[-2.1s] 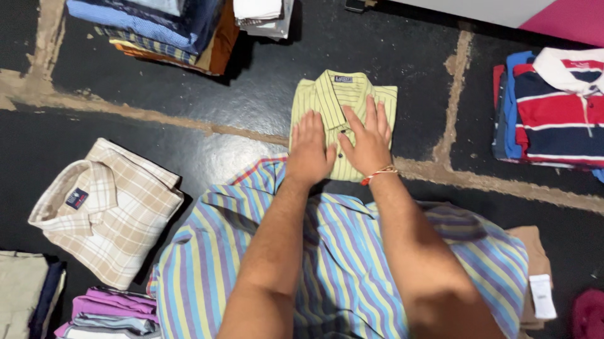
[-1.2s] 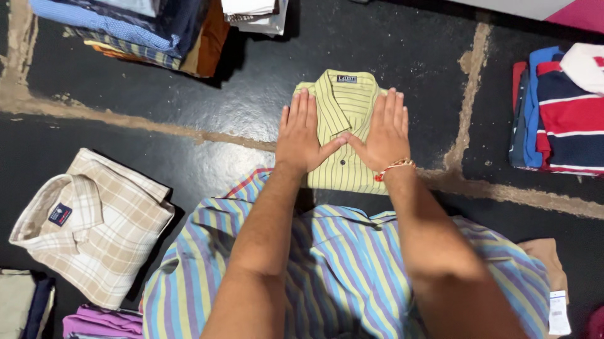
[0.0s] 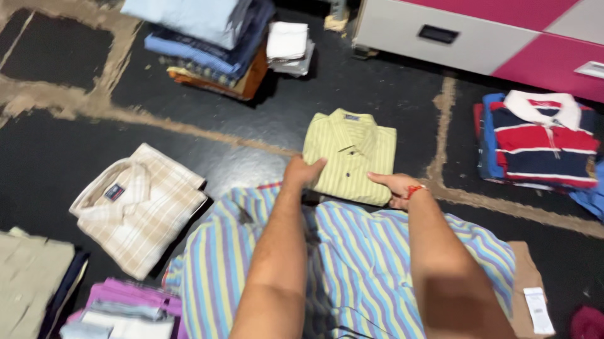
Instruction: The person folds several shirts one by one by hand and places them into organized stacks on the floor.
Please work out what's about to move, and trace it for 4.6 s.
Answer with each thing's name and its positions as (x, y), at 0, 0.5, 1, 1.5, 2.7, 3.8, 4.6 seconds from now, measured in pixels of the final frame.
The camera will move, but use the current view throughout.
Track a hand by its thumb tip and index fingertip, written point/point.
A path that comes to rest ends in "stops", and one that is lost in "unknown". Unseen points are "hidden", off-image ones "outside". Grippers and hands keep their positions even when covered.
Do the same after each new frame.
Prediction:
yellow-green pinstriped shirt: (349, 157) (367, 150) (394, 110) (392, 116) stops
beige plaid shirt: (140, 207) (140, 207) (140, 207) (140, 207) (122, 206) (445, 288) (451, 298)
left hand: (326, 161)/(318, 158) (332, 151)/(326, 139) (347, 123)/(337, 110) (327, 117)/(323, 107) (121, 235)/(121, 236) (397, 322)/(391, 291) (398, 288)/(387, 266)
right hand: (370, 176)/(377, 186) (383, 170)/(385, 150) (412, 145)/(429, 143) (412, 144)/(436, 138) (170, 195)/(181, 184) outside/(527, 324) (504, 334)/(506, 337)

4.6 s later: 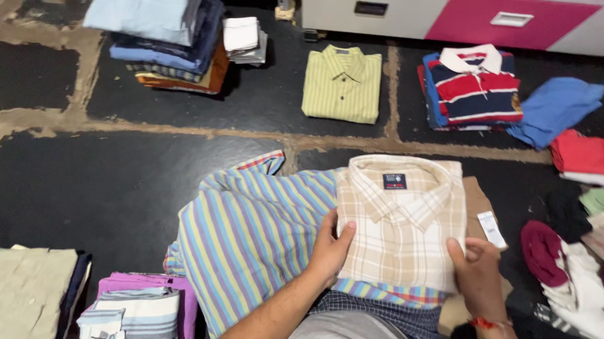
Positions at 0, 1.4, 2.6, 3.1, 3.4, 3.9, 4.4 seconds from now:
beige plaid shirt: (401, 224) (391, 116) (347, 75) (289, 126) stops
blue and white striped shirt: (130, 315) (130, 315) (130, 315) (130, 315) (130, 315) outside (179, 265)
left hand: (351, 222)/(343, 209) (338, 123)/(338, 108) (310, 106)/(294, 101) (177, 243)/(175, 257) (124, 335)/(106, 334) outside outside/(111, 308)
right hand: (449, 243)/(455, 248) (417, 123)/(417, 104) (371, 94)/(386, 79) (188, 238)/(175, 226) outside/(89, 334) outside/(128, 330) (177, 230)/(154, 256)

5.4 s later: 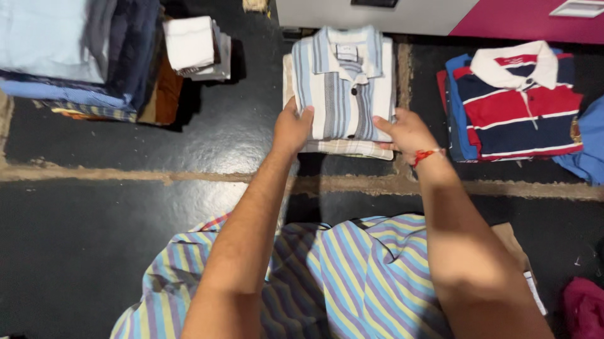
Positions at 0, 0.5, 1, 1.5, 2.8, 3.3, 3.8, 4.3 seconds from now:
blue and white striped shirt: (343, 87) (358, 75) (358, 75) (358, 75) (358, 75) hidden hidden hidden
pink-purple shirt: outside outside outside outside (397, 210) (368, 65) (367, 75) (367, 77)
left hand: (311, 108)/(303, 90) (277, 150)/(271, 151) outside outside (328, 234)/(314, 195) (331, 60)/(301, 49) (319, 41)/(325, 45) (318, 54)/(320, 63)
right hand: (374, 117)/(376, 111) (382, 122)/(402, 105) outside outside (460, 171)/(402, 167) (450, 46)/(421, 57) (410, 64)/(402, 64) (406, 68)/(404, 79)

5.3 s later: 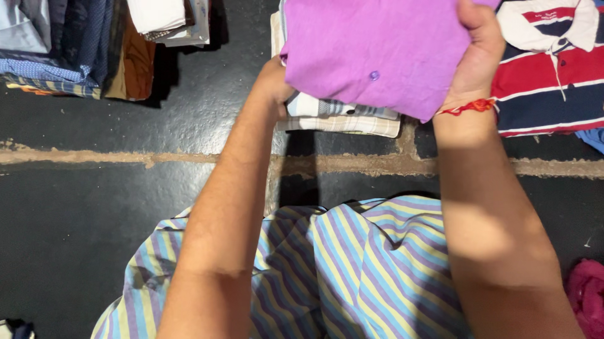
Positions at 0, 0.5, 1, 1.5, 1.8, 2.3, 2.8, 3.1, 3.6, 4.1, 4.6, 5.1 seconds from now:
blue and white striped shirt: (330, 106) (250, 186) (243, 213) (343, 42) (349, 49) (356, 52) (351, 58) (348, 53) (327, 65) (330, 69) (337, 71) (344, 77)
pink-purple shirt: (377, 55) (384, 58) (331, 68) (333, 100) stops
left hand: (308, 61)/(304, 63) (214, 197)/(207, 166) (214, 232)/(200, 195) (305, 38)/(295, 28) (287, 48)/(275, 42) (290, 19)/(285, 27) (292, 30)/(287, 33) (294, 38)/(287, 42) (287, 68)/(284, 68) (282, 57)/(278, 62) (270, 41)/(272, 54) (326, 84)/(312, 44)
right hand: (467, 5)/outside (470, 3)/(454, 3) (373, 64)/(373, 56) (434, 18)/(401, 34) (395, 43)/(390, 60) (409, 34)/(392, 41) (382, 59)/(413, 32) (349, 96)/(341, 49) (322, 107)/(305, 78) (360, 49)/(380, 38) (377, 55)/(384, 57) (330, 89)/(344, 50)

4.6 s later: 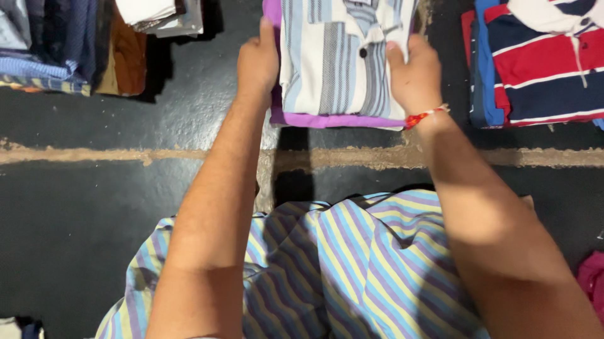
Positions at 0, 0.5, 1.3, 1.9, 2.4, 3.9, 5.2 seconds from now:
navy plaid shirt: outside outside outside outside outside (302, 283) (303, 288)
left hand: (274, 25)/(275, 39) (334, 73)/(320, 29) outside outside outside outside outside
right hand: (389, 42)/(396, 44) (339, 79)/(356, 36) outside outside outside (338, 300)/(294, 295) (328, 293)/(291, 286)

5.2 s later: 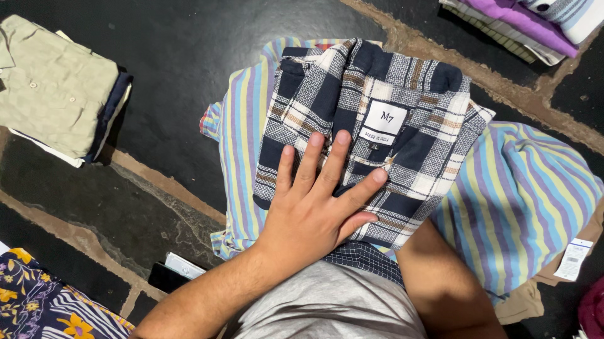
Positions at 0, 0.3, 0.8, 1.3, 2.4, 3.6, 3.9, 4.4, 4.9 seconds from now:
navy plaid shirt: (370, 146) (373, 147) (372, 147) (384, 138) (377, 140) (378, 139) (358, 146) (327, 166) (327, 166)
left hand: (374, 218)/(383, 172) (375, 219)/(385, 171) (376, 232)/(372, 199) (350, 217)/(355, 232) (362, 211)/(360, 231) (374, 220)/(373, 241) (379, 223)/(377, 244) (379, 201)/(375, 223) (395, 226)/(396, 239)
right hand: (410, 141)/(381, 120) (409, 141)/(382, 120) (411, 144)/(401, 136) (405, 230)/(401, 254) (393, 231)/(382, 258) (404, 189)/(411, 205) (379, 144)/(378, 142) (427, 184)/(419, 163) (417, 230)/(422, 194)

